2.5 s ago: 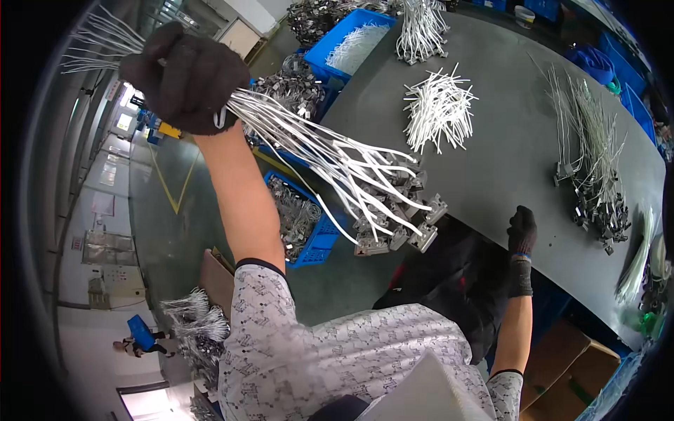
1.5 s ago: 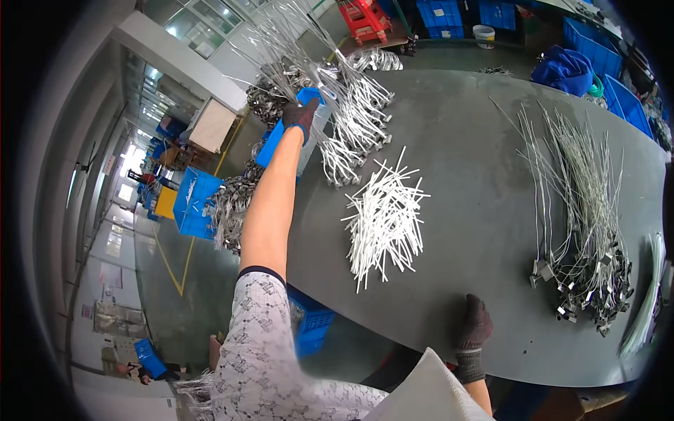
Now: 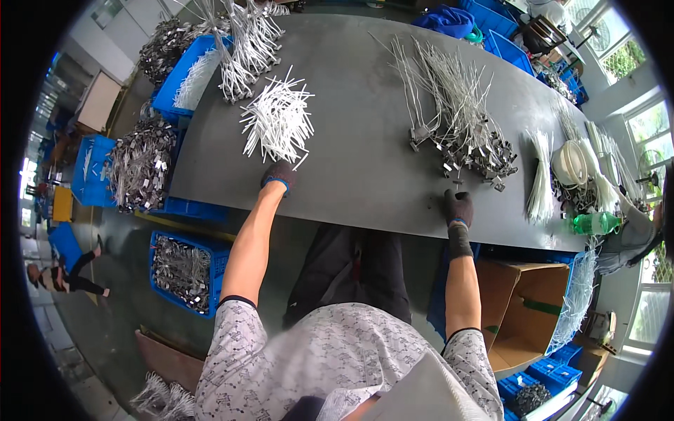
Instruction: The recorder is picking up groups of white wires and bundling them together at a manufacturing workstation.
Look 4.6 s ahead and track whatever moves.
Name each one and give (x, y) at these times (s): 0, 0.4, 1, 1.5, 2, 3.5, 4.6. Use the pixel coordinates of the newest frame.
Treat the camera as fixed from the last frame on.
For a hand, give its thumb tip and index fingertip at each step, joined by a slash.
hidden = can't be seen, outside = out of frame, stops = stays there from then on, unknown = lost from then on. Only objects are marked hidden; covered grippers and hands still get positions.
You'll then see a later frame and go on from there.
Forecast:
wire with metal clip: (457, 181) (443, 206) (424, 230) (428, 248) (422, 255) (382, 130) (382, 130)
wire with metal clip: hidden hidden hidden hidden hidden (462, 180) (422, 246)
short white sleeve tube: (299, 163) (322, 169) (391, 162) (394, 135) (396, 140) (378, 166) (378, 166)
left hand: (292, 172)/(287, 172) (324, 177)/(324, 182) (405, 173)/(405, 175) (404, 146)/(404, 150) (408, 159)/(410, 163) (298, 161)/(290, 164) (400, 151)/(402, 155)
right hand: (450, 192)/(459, 195) (441, 249)/(433, 246) (419, 303)/(421, 300) (426, 300)/(425, 299) (423, 304)/(423, 302) (451, 192)/(458, 198) (424, 305)/(425, 305)

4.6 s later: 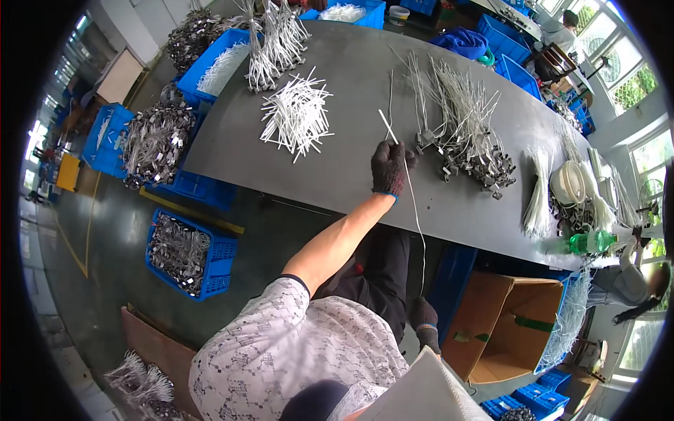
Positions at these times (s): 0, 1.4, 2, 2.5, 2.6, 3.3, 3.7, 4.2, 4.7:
wire with metal clip: (417, 221) (384, 132) stops
wire with metal clip: hidden (454, 183) (447, 261) (424, 223) (422, 223) (381, 142) (398, 133) (396, 130) (401, 126)
short white sleeve tube: (389, 127) (378, 178) stops
short white sleeve tube: hidden hidden (369, 153) (397, 121) (399, 127) (385, 157) (401, 173) (397, 168) (413, 163)
left hand: (402, 145)/(404, 149) (297, 161)/(291, 162) (372, 168)/(373, 167) (406, 138)/(408, 141) (405, 145)/(407, 148) (399, 169)/(406, 178) (411, 183)/(413, 186) (402, 186)/(402, 191) (325, 147)/(320, 146)
right hand: (416, 306)/(417, 306) (445, 190)/(450, 195) (408, 331)/(408, 330) (420, 304)/(420, 305) (417, 302)/(418, 302) (417, 224)/(415, 221) (407, 226)/(410, 220) (422, 200)/(421, 200) (449, 194)/(455, 199)

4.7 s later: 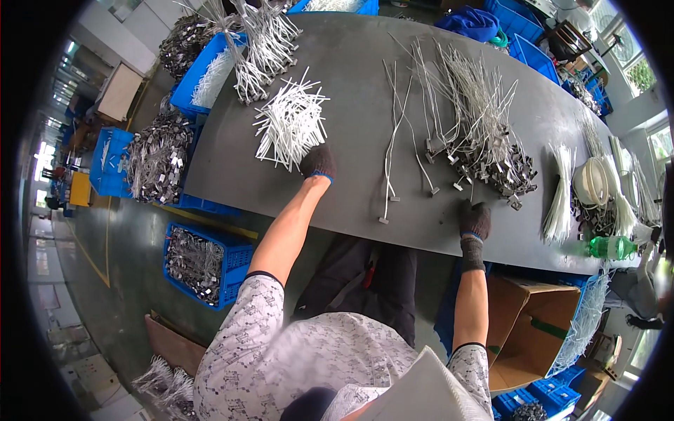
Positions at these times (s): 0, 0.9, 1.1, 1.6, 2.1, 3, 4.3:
wire with metal clip: (473, 189) (447, 235) (420, 218) (426, 230) (410, 146) (383, 129) (383, 129)
wire with metal clip: hidden hidden hidden hidden hidden (469, 185) (435, 237)
short white sleeve tube: hidden (375, 165) (388, 142) (413, 160) (416, 186) (397, 181) hidden
left hand: (329, 156)/(325, 155) (385, 182)/(387, 182) (405, 167)/(407, 168) (418, 185)/(414, 191) (421, 210)/(416, 216) (329, 154)/(324, 156) (417, 171)/(417, 173)
right hand: (466, 204)/(472, 208) (426, 320)/(426, 319) (431, 299)/(432, 297) (426, 310)/(427, 307) (438, 207)/(433, 202) (459, 193)/(467, 197) (426, 318)/(427, 315)

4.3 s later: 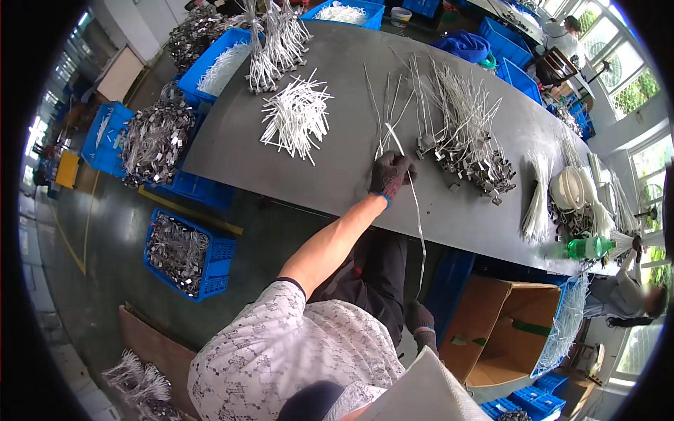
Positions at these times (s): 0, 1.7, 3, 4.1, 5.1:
wire with metal clip: (420, 226) (387, 137) hidden hidden hidden
wire with metal clip: hidden (444, 218) (429, 149) (365, 119) (365, 119)
short white sleeve tube: (395, 139) (390, 175) hidden hidden hidden
short white sleeve tube: hidden hidden (419, 178) (358, 172) hidden
left hand: (408, 158)/(408, 161) (315, 165)/(310, 168) (423, 196)/(423, 202) (305, 153)/(292, 151) (377, 169)/(378, 170)
right hand: (411, 309)/(412, 307) (422, 295)/(423, 296) (421, 229)/(424, 220) (456, 180)/(464, 178) (415, 342)/(411, 339)

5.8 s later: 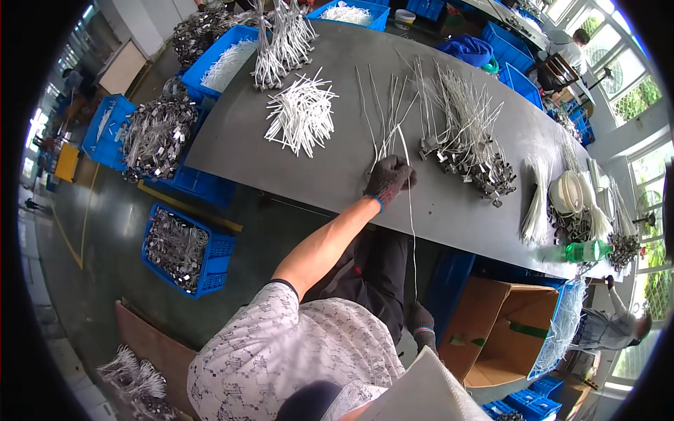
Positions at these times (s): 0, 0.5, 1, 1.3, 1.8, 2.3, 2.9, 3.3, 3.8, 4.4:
wire with metal clip: (413, 232) (426, 139) (397, 134) hidden hidden hidden hidden hidden hidden hidden
wire with metal clip: hidden hidden hidden hidden (468, 192) (439, 269) (403, 217) (414, 222) (421, 133) (413, 128)
short white sleeve tube: (404, 144) (431, 196) (399, 173) hidden hidden hidden hidden hidden hidden hidden
short white sleeve tube: hidden hidden hidden hidden hidden hidden (363, 121) (405, 145) (419, 189) (403, 171)
left hand: (409, 164)/(409, 164) (431, 221)/(428, 222) (374, 166)/(366, 170) (312, 148)/(302, 148) (314, 150)/(310, 150) (328, 162)/(329, 166) (383, 136)/(385, 138) (416, 168)/(415, 172) (423, 215)/(425, 212) (379, 167)/(374, 169)
right hand: (413, 310)/(413, 309) (444, 214)/(433, 211) (455, 177)/(469, 178) (459, 175)/(466, 179) (443, 244)/(439, 247) (404, 343)/(404, 343) (416, 298)/(416, 297) (413, 306)/(413, 306) (440, 206)/(418, 201) (471, 175)/(470, 174)

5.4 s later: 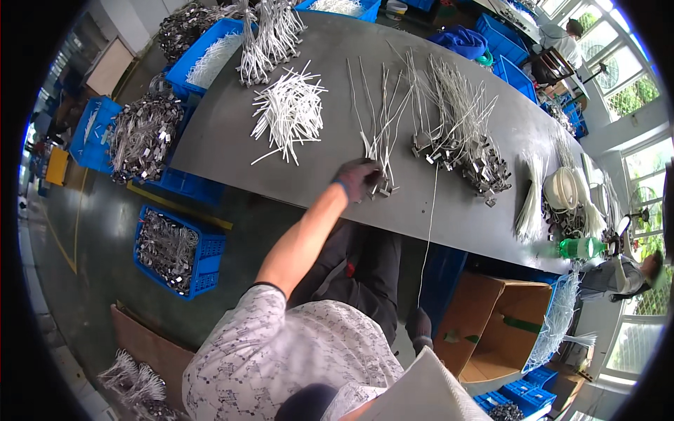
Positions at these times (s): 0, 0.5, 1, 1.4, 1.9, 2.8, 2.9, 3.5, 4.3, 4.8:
wire with metal clip: (429, 237) (398, 227) (405, 145) (395, 135) (386, 134) hidden hidden hidden hidden hidden
wire with metal clip: hidden hidden hidden hidden hidden (425, 211) (416, 213) (414, 223) (391, 132) (386, 138)
short white sleeve tube: (366, 145) (377, 127) (405, 192) (392, 174) (387, 174) hidden hidden hidden hidden hidden
short white sleeve tube: (265, 156) (265, 156) (265, 156) (265, 156) (266, 157) (391, 157) (402, 151) (409, 160) (395, 172) (387, 176)
left hand: (374, 164)/(375, 163) (387, 144)/(389, 147) (416, 207)/(414, 211) (402, 197)/(401, 198) (260, 166)/(250, 158) (401, 175)/(402, 176) (417, 166)/(419, 168) (416, 174)/(412, 181) (402, 188)/(399, 192) (289, 155)/(278, 157)
right hand: (408, 317)/(409, 314) (411, 306)/(412, 308) (409, 242)/(406, 236) (414, 189)/(406, 191) (423, 166)/(427, 170) (405, 301)/(405, 298) (408, 296)/(407, 293) (407, 303)/(407, 302) (425, 189)/(416, 191) (444, 168)/(449, 177)

